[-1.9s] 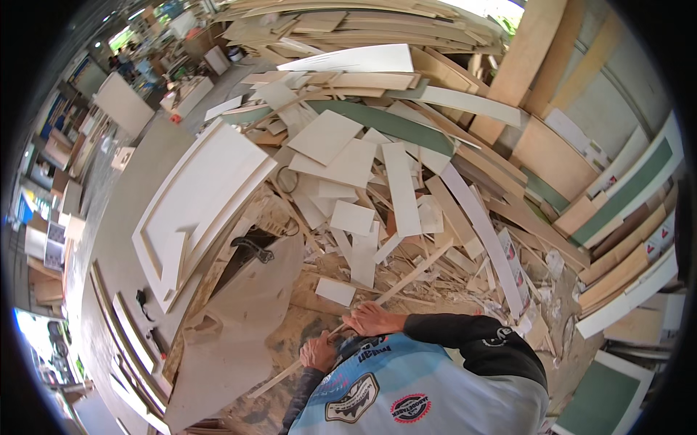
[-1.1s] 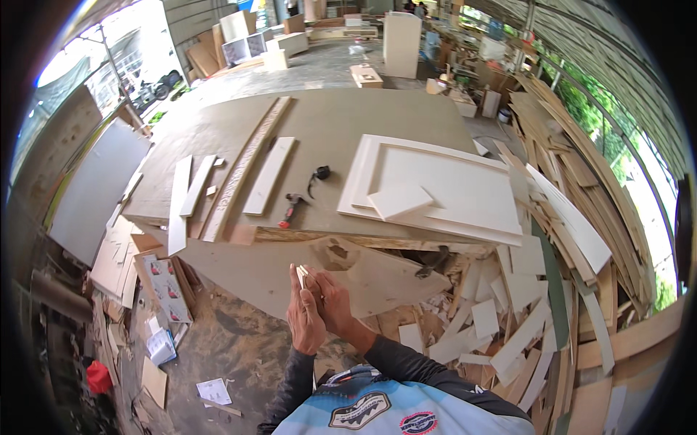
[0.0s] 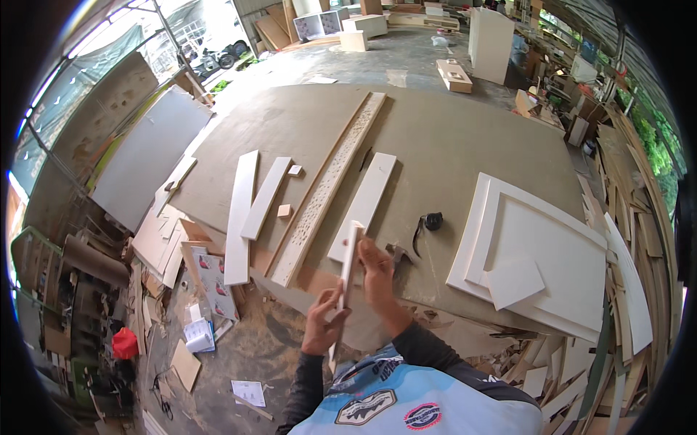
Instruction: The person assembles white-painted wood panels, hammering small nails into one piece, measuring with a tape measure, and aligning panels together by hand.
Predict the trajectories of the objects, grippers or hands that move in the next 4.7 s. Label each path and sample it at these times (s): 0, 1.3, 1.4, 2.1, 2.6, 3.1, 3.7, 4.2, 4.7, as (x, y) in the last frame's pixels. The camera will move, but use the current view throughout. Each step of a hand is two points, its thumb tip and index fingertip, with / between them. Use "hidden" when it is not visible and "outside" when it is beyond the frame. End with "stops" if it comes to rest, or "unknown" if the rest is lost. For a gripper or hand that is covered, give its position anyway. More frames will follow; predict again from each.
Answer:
narrow wooden strip bundle: (345, 285) (371, 227) (370, 225) (355, 219) (348, 192) (360, 187) (365, 168) (366, 175) (365, 179)
white board with small nails: (365, 202) (365, 202) (365, 202) (365, 202) (367, 210) (372, 198) (375, 189) (381, 189) (381, 189)
left hand: (348, 314)/(342, 282) (348, 254)/(357, 250) (343, 257)/(347, 248) (332, 255)/(330, 250) (337, 215)/(335, 213) (358, 196)/(355, 196) (372, 186)/(370, 170) (388, 188)/(380, 172) (387, 187)/(379, 171)
right hand: (363, 244)/(348, 243) (399, 200)/(394, 200) (403, 195)/(399, 196) (383, 188)/(377, 190) (346, 241)/(369, 223) (354, 222)/(378, 197) (364, 213)/(378, 185) (392, 226)/(397, 219) (396, 288)/(396, 293)

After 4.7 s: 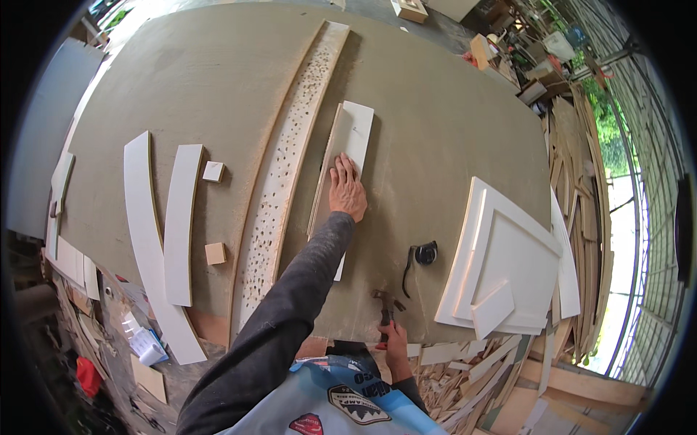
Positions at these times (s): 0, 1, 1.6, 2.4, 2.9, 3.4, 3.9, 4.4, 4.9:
narrow wooden strip bundle: (326, 169) hidden (332, 167) (326, 183) (321, 189) (330, 187) (330, 189) (322, 174) (302, 255)
claw hammer with red and black handle: (386, 318) (390, 125) (373, 137) (365, 251) (355, 258) (360, 263) (347, 254) (363, 280) (359, 274)
right hand: (382, 325)/(380, 327) (379, 133)/(389, 133) (367, 147)/(379, 143) (361, 257)/(369, 252) (348, 262)/(359, 255) (350, 264)/(360, 259) (341, 253)/(354, 250) (353, 276)/(367, 271) (348, 270)/(364, 268)

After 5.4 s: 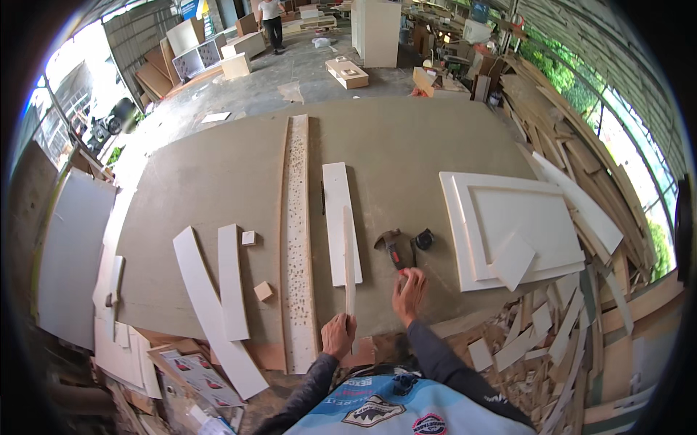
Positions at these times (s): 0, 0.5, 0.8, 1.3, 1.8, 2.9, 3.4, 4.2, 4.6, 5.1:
narrow wooden strip bundle: (350, 266) (382, 254) (377, 257) (377, 257) (377, 257) (377, 257) (401, 256) stops
claw hammer with red and black handle: (393, 252) (393, 255) (393, 255) (393, 255) (393, 255) (397, 253) (439, 232) (348, 332) (336, 339) (320, 326)
long speckled wooden T-square guide: (296, 237) (296, 237) (296, 237) (290, 236) (299, 230) (288, 252) (291, 246) (292, 243) (289, 249) (287, 244)
left hand: (354, 318)/(347, 323) (385, 288)/(375, 292) (332, 319)/(315, 305) (313, 339)/(276, 321) (325, 335)/(294, 316) (295, 324)/(291, 314) (299, 323)/(295, 311) (303, 326)/(300, 305) (302, 336)/(300, 313) (285, 315)/(296, 315)
right hand: (398, 281)/(407, 271) (436, 334)/(442, 328) (413, 330)/(415, 324) (364, 355)/(371, 354) (366, 353)/(371, 348) (397, 267)/(409, 258) (437, 242)/(444, 238) (354, 332)/(347, 327) (347, 336)/(339, 339) (331, 321)/(328, 331)

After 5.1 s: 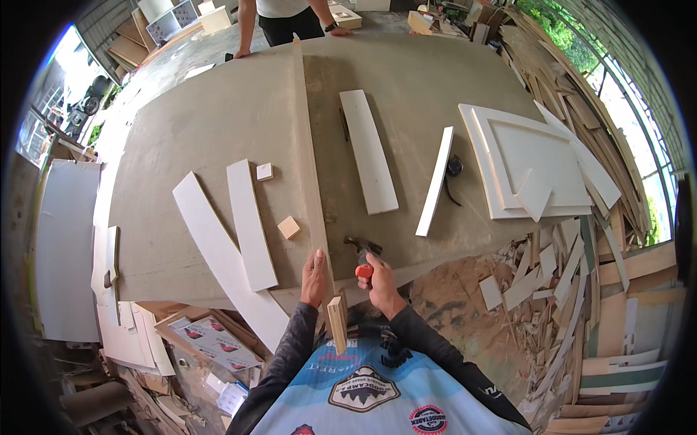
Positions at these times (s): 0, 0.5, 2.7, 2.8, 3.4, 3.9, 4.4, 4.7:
claw hammer with red and black handle: (364, 258) (344, 268) (366, 215) (358, 218) (346, 224) (327, 226) (341, 205) (348, 190)
long speckled wooden T-square guide: (310, 174) (312, 178) (308, 182) (307, 181) (311, 176) (304, 180) (303, 185) (307, 199)
left hand: (319, 251)/(328, 251) (316, 253)/(324, 253) (325, 287)/(315, 271) (327, 288)/(317, 270) (330, 289)/(322, 270) (324, 289)/(316, 268) (319, 313)/(313, 287) (327, 334)/(316, 305)
right hand: (370, 253)/(367, 264) (344, 262)/(341, 270) (363, 208)/(360, 220) (355, 212)/(351, 224) (346, 217)/(342, 226) (326, 219)/(326, 229) (343, 196)/(338, 208) (350, 181)/(344, 191)

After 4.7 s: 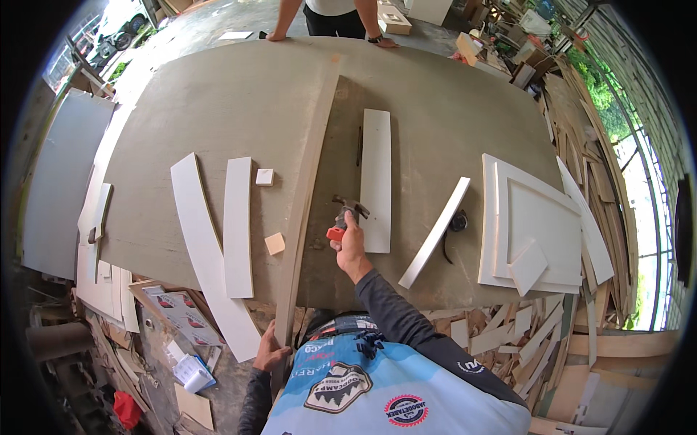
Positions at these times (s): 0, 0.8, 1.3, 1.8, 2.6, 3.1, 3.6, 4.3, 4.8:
claw hammer with red and black handle: (343, 220) (340, 167) (344, 157) (346, 158) (408, 246) (440, 255) (467, 272) (454, 291) (457, 291)
long speckled wooden T-square guide: (301, 215) (293, 225) (290, 225) (291, 221) (291, 190) (315, 169) (322, 180) (326, 175) (319, 175)
left hand: (290, 352)/(286, 322) (288, 381)/(283, 353) (285, 376)/(275, 349) (287, 372)/(280, 345) (294, 303)/(286, 272) (335, 268)/(317, 235) (335, 268)/(322, 244) (336, 270)/(306, 235) (332, 268)/(304, 234)
right hand: (348, 210)/(339, 219) (344, 160)/(338, 168) (348, 154)/(340, 163) (344, 155)/(337, 163) (393, 237)/(389, 236) (420, 240)/(414, 246) (440, 266)/(433, 267) (452, 294)/(448, 288) (447, 285)/(453, 285)

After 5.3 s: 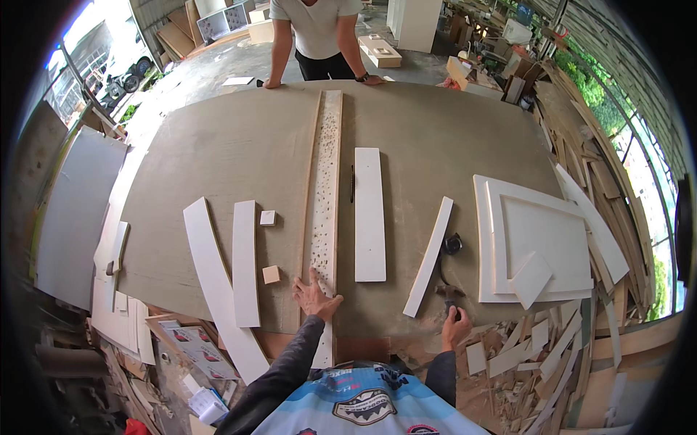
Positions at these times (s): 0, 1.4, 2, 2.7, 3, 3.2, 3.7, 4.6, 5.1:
claw hammer with red and black handle: (451, 308) (424, 275) stops
black tape measure: (452, 244) (452, 241) (385, 226) (403, 195) (406, 188) stops
left hand: (337, 299)/(310, 269) (334, 306)/(308, 274) (371, 240)/(370, 232) (326, 204)/(317, 198) (322, 247)/(294, 230) (333, 276)/(293, 253) (337, 285)/(308, 252) (334, 283)/(296, 247) (333, 283)/(296, 247)
right hand: (453, 307)/(458, 309) (441, 246)/(461, 246) (383, 254)/(392, 226) (403, 206)/(402, 199) (406, 197)/(405, 191) (409, 195)/(406, 189) (406, 196)/(405, 191) stops

